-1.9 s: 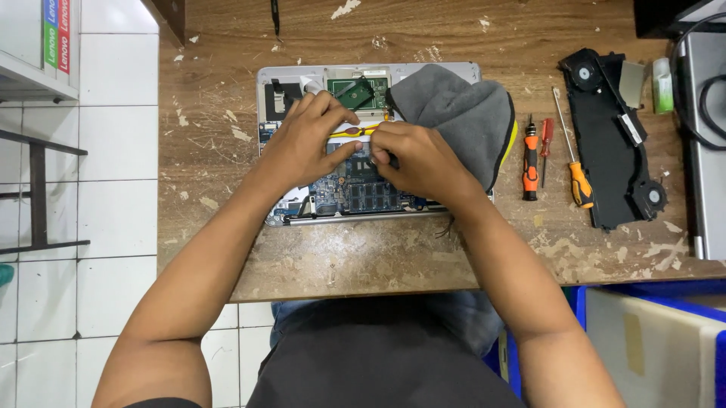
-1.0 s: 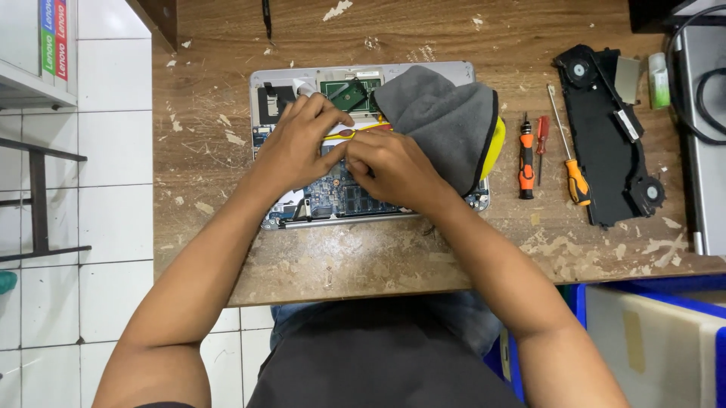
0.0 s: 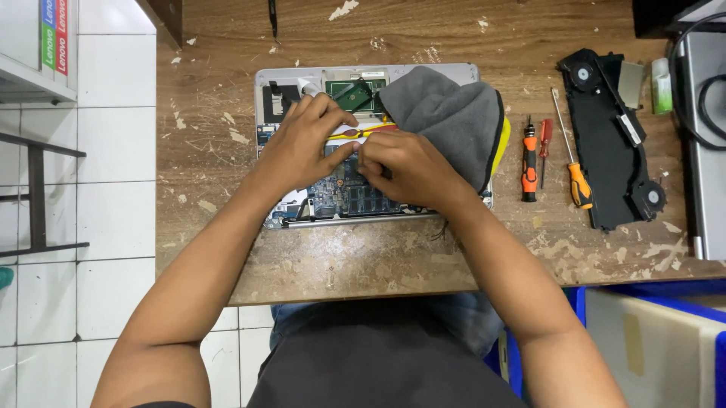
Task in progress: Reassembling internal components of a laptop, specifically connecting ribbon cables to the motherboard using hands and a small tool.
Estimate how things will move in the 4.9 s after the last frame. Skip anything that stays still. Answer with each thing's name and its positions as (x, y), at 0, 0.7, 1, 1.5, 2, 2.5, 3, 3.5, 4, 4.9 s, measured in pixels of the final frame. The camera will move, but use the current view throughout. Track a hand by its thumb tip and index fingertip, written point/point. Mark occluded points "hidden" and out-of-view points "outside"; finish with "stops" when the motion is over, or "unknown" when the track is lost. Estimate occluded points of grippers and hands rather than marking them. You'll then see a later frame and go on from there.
gray and yellow microfiber cloth: (449, 119) (454, 119) (454, 119) (450, 120) (448, 122) (462, 114) (480, 101) (505, 91) (520, 117) (520, 117)
yellow and red toothbrush: (356, 133) (356, 133) (356, 133) (356, 133) (356, 133) (356, 133) (356, 133) (356, 133) (355, 132) (376, 141)
right hand: (366, 168)/(381, 175) (377, 168)/(387, 170) (373, 165)/(385, 169) (366, 173)/(378, 176) (361, 168)/(375, 171) (383, 152)/(398, 154) (462, 128)/(474, 125) (503, 98)/(513, 100) (379, 143)/(382, 126) (396, 146)/(396, 137)

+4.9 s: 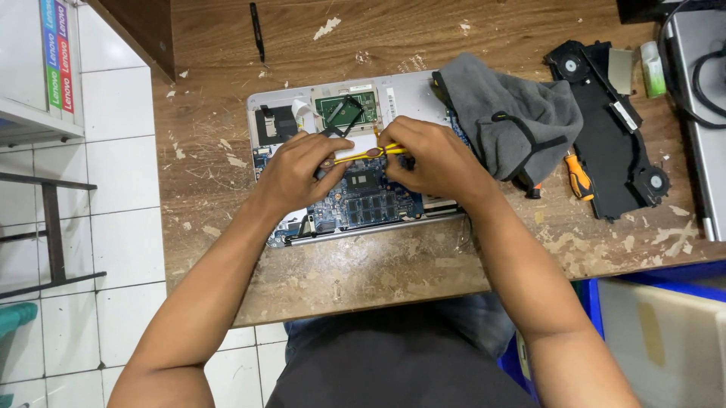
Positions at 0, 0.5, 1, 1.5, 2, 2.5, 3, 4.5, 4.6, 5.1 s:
yellow and red toothbrush: (370, 153) (371, 152) (377, 152) (377, 155) (377, 158) (387, 156) stops
left hand: (347, 161)/(353, 145) (344, 158)/(355, 145) (345, 158)/(345, 156) (350, 160)/(347, 161) stops
right hand: (389, 158)/(387, 150) (394, 159)/(384, 150) (399, 156)/(391, 148) (378, 166)/(379, 150) (370, 168)/(372, 161) (380, 163)/(393, 162) (390, 168)/(400, 167) (383, 165)/(395, 163) stops

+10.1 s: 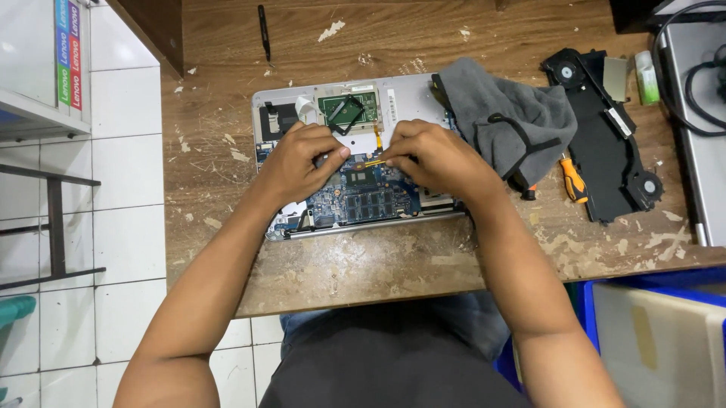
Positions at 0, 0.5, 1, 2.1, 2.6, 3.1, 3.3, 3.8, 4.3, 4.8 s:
yellow and red toothbrush: (396, 158) (390, 159) (396, 157) (397, 157) (383, 158) (390, 157) (379, 159) (379, 159) (384, 151) (387, 152)
right hand: (389, 165)/(389, 167) (382, 164)/(382, 164) (391, 162)/(390, 162) (390, 161)/(390, 161) (373, 160)/(374, 165) (384, 161)/(384, 162) (374, 161)/(372, 164) (372, 159)/(372, 162) (374, 154)/(372, 151) (376, 157)/(377, 151)

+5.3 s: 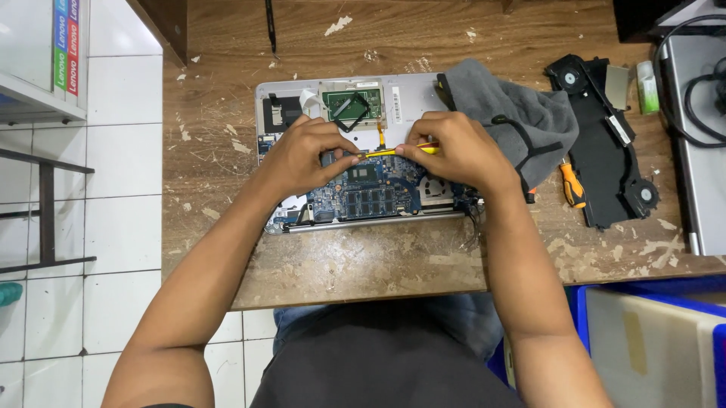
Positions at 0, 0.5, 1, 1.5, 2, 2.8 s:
right hand: (400, 150)/(412, 150) (394, 156)/(409, 154) (406, 155)/(422, 152) (399, 158)/(417, 155) (388, 159)/(403, 158) (407, 157)/(423, 156)

